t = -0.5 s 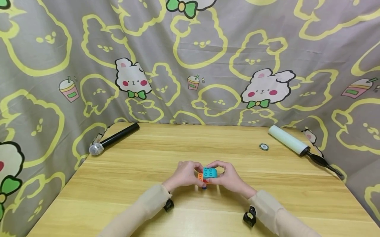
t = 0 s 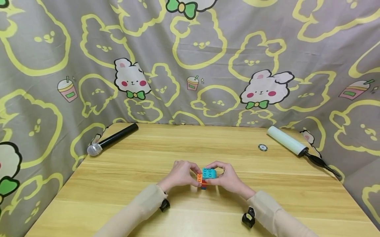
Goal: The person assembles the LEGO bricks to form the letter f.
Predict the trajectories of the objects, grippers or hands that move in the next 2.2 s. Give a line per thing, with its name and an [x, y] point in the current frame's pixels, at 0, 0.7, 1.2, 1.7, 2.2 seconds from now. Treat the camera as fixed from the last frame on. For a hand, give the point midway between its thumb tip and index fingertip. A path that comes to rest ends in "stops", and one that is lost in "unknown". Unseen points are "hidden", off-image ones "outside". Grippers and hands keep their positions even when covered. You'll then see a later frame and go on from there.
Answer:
multicolored LEGO brick assembly: [206, 178] [207, 179] [211, 177] [218, 149] [218, 150]
left hand: [202, 182] [202, 183] [206, 179] [213, 151] [216, 151]
right hand: [206, 177] [212, 181] [217, 181] [226, 150] [224, 151]

